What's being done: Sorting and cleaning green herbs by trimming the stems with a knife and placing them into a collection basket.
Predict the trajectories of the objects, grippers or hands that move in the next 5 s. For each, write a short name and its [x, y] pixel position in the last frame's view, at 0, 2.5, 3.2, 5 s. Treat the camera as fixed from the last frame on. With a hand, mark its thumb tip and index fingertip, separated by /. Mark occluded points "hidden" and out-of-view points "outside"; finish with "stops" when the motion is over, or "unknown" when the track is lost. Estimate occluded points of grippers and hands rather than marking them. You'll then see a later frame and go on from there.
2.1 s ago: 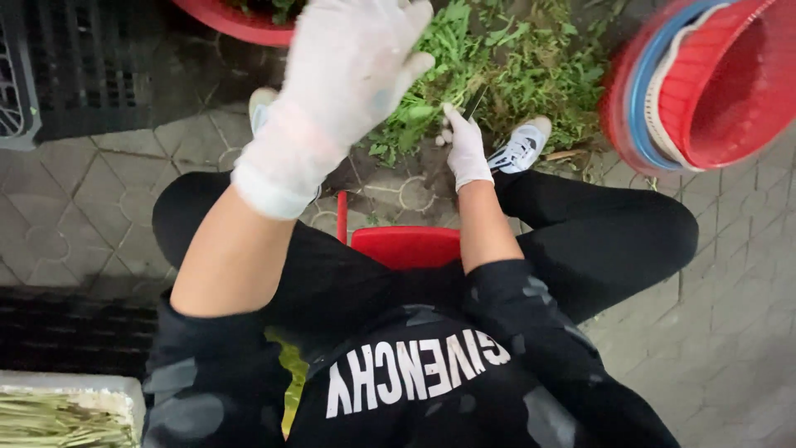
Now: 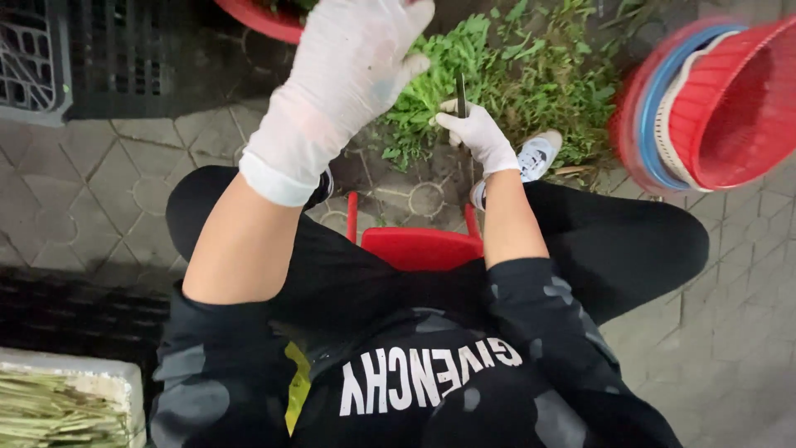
knife with dark blade: [461, 100] [477, 84] [485, 112] [459, 112]
green herb bunch: hidden [431, 89] [452, 84] hidden
left hand: [423, 59]/[409, 29] [411, 47]/[394, 23] [397, 97]/[431, 69] [400, 73]/[373, 42]
right hand: [437, 116]/[437, 112] [452, 80]/[461, 78] [480, 76]/[469, 79] [434, 126]/[438, 126]

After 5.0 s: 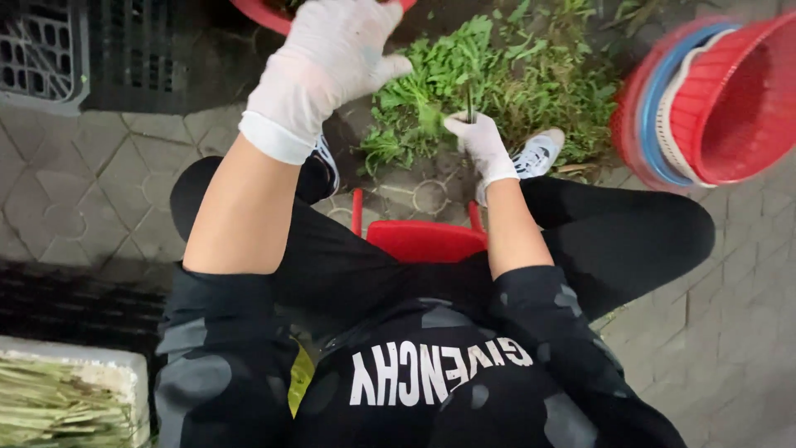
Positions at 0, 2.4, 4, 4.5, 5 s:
knife with dark blade: [470, 109] [445, 94] [505, 136] [436, 114] [435, 89]
green herb bunch: hidden hidden [437, 77] [413, 86] [411, 77]
left hand: [417, 65]/[391, 35] [412, 69]/[402, 3] unknown
right hand: [446, 123]/[449, 124] [426, 113]/[430, 116] [558, 96]/[527, 86] [429, 111]/[428, 115] [435, 98]/[437, 100]

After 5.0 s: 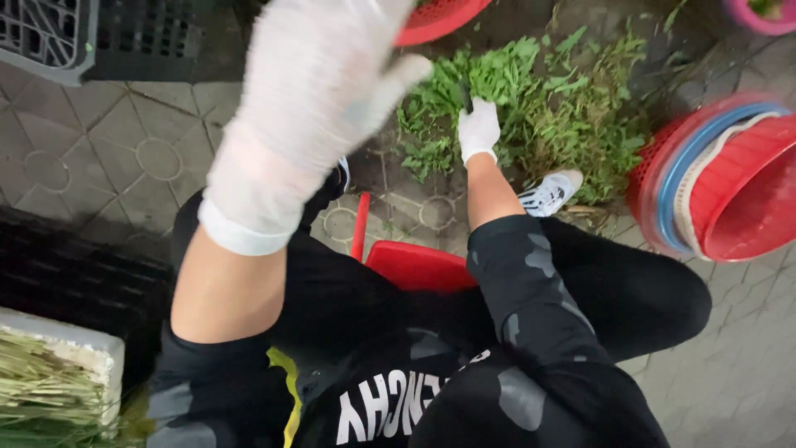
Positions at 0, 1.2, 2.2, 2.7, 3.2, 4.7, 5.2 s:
knife with dark blade: [466, 100] [543, 156] [512, 163] [502, 143] [490, 119] [521, 166] [460, 123]
green herb bunch: [445, 85] [504, 123] hidden hidden hidden hidden hidden
green herb bunch: hidden hidden [442, 96] [434, 93] [448, 117] [481, 65] hidden
large leafy herb bunch: hidden hidden hidden hidden hidden [497, 118] [461, 93]
left hand: [444, 51]/outside [487, 113]/[475, 110] unknown
right hand: [465, 109]/[466, 111] [503, 155]/[511, 119] [563, 134]/[534, 123] [439, 144]/[429, 122] [461, 127]/[467, 113] [595, 151]/[555, 123] [452, 125]/[449, 120]

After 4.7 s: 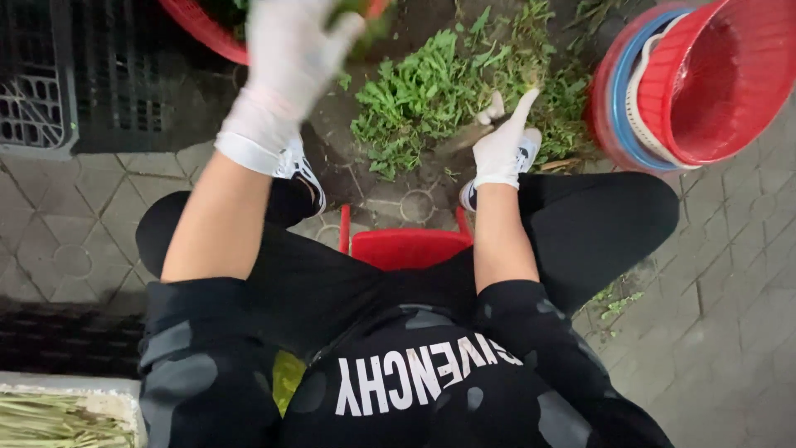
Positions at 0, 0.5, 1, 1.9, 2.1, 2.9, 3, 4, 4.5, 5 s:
knife with dark blade: [476, 133] [423, 125] [424, 98] [429, 112] [435, 126] [429, 143] [429, 142] [464, 104] [441, 117] [470, 120]
large leafy herb bunch: [417, 81] [407, 92] [379, 92] [390, 111] [390, 102] [399, 105] [400, 105] [416, 99] [408, 109] [408, 111]
right hand: [529, 94]/[494, 88] [415, 128]/[413, 125] [404, 105]/[408, 107] [415, 126]/[420, 105] [443, 92]/[423, 108] [423, 83]/[415, 50] [427, 77]/[421, 60] [443, 63]/[447, 71] [439, 80]/[430, 65] [527, 51]/[489, 41]

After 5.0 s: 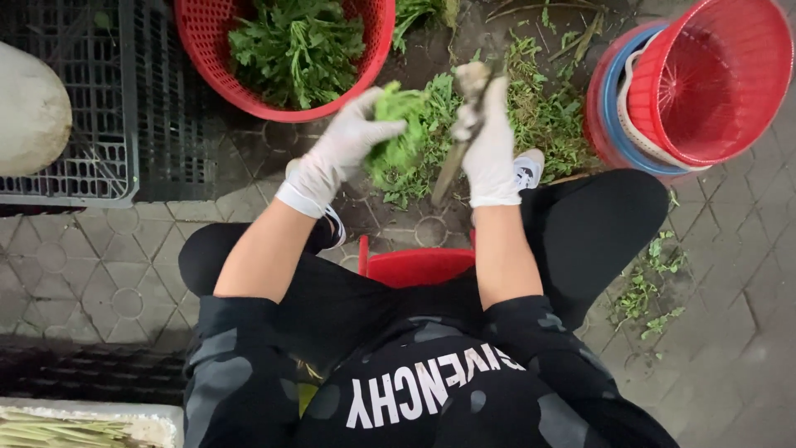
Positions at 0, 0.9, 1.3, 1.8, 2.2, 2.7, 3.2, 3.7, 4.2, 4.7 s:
knife with dark blade: [461, 139] hidden hidden hidden [453, 95] [450, 130] [458, 136] [464, 140] hidden hidden
green herb bunch: hidden [433, 117] [421, 128] [421, 123] [410, 114] [403, 111] [397, 134] [375, 169] [308, 47] hidden
left hand: [406, 126]/[409, 97] [344, 93]/[314, 68] [371, 97]/[342, 69] [403, 85]/[383, 65] [361, 86]/[345, 64] [395, 123]/[387, 79] [397, 116]/[396, 123] [395, 130]/[391, 138] [289, 71]/[264, 34] [330, 95]/[305, 54]
right hand: [503, 75]/[468, 71] [441, 132]/[442, 140] [430, 124]/[434, 132] [435, 117]/[445, 116] [427, 106]/[433, 104] [424, 107]/[422, 97] [420, 120]/[429, 80] [492, 82]/[484, 89] [446, 149]/[448, 149] [413, 139]/[411, 139]

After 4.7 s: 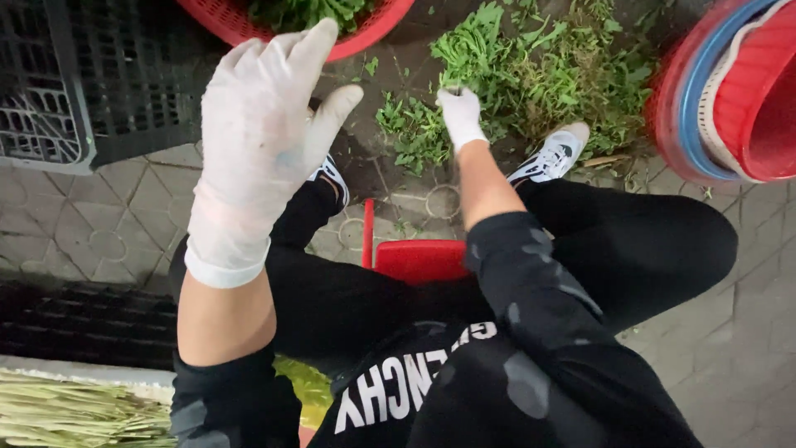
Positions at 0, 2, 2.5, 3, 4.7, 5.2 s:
knife with dark blade: hidden hidden [478, 112] [466, 188] [476, 138] [455, 121]
green herb sprig: hidden [443, 137] [436, 128] [450, 113] hidden hidden
right hand: [440, 95]/[437, 93] [453, 146]/[459, 155] [450, 106]/[461, 110] [534, 118]/[461, 86] [453, 147]/[452, 141] [441, 132]/[441, 133]

